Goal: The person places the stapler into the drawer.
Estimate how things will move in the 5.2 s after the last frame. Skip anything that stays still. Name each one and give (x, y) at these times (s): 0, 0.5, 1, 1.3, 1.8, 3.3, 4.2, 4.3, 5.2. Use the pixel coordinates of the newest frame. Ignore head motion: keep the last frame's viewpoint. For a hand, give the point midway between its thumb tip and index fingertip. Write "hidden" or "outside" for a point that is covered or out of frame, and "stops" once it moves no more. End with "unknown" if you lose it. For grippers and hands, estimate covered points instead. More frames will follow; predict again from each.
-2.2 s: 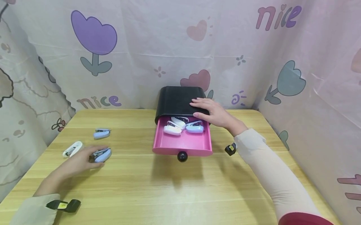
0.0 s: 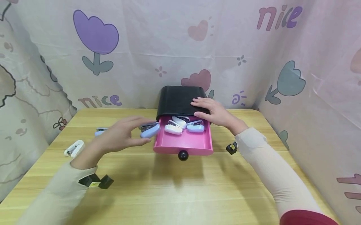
light blue mini stapler: (150, 131) (174, 131) (188, 133) (193, 135) stops
left hand: (148, 133) (172, 135) (186, 137) (191, 137) (190, 135) (150, 126) (101, 128) (97, 129) (76, 140)

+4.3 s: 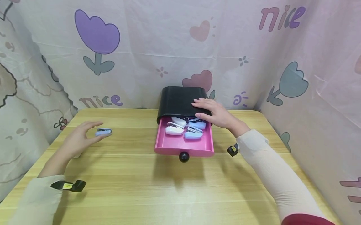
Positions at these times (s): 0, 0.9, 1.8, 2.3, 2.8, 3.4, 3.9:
white mini stapler: (76, 149) (76, 149) (77, 148) (78, 147) (82, 142) (92, 135) (106, 128)
left hand: (98, 129) (77, 140) (73, 146) (74, 146) (77, 141) (87, 135) (103, 128)

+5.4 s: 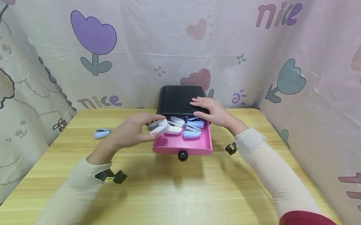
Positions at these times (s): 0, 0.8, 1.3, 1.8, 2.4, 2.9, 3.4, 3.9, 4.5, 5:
white mini stapler: (158, 127) (171, 135) (170, 142) stops
left hand: (157, 128) (171, 138) (169, 137) (157, 128) (136, 123) (121, 122) (107, 125) (101, 129) (100, 132) (101, 133)

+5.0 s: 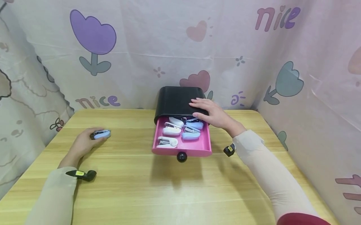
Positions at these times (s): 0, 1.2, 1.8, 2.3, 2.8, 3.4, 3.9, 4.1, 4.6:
light blue mini stapler: (102, 134) (123, 124) (147, 126) (170, 132) (186, 136) (194, 141) (192, 140) stops
left hand: (99, 133) (121, 124) (146, 128) (169, 135) (186, 140) (195, 145) (191, 144) (192, 143) (189, 141)

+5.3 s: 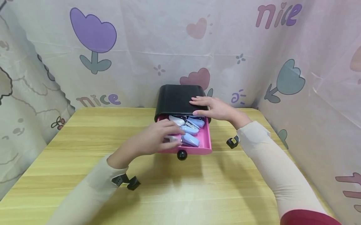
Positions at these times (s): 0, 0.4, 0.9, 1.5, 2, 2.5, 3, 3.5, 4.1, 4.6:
light blue mini stapler: (190, 129) (190, 129) (190, 129) (190, 129) (190, 129) (190, 129) (190, 129) (193, 127) (192, 122) hidden
white mini stapler: (171, 139) (171, 139) (171, 139) (171, 139) (171, 139) (171, 139) (171, 139) (171, 140) (170, 130) (171, 122)
light blue mini stapler: (191, 140) (191, 140) (191, 140) (191, 140) (191, 140) (191, 140) (191, 140) (193, 137) (191, 129) (191, 121)
pink drawer with black knob: (183, 138) (183, 138) (183, 138) (183, 138) (183, 138) (183, 138) (183, 137) (185, 135) (184, 131) (184, 126)
left hand: (178, 142) (176, 148) (173, 157) (175, 169) (180, 167) (182, 159) (183, 154) (187, 152) (184, 143) (184, 134)

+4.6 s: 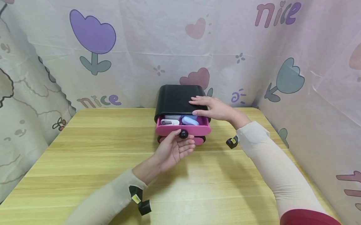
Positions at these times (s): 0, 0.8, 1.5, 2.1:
left hand: (183, 134) (183, 122) (184, 122) (179, 127)

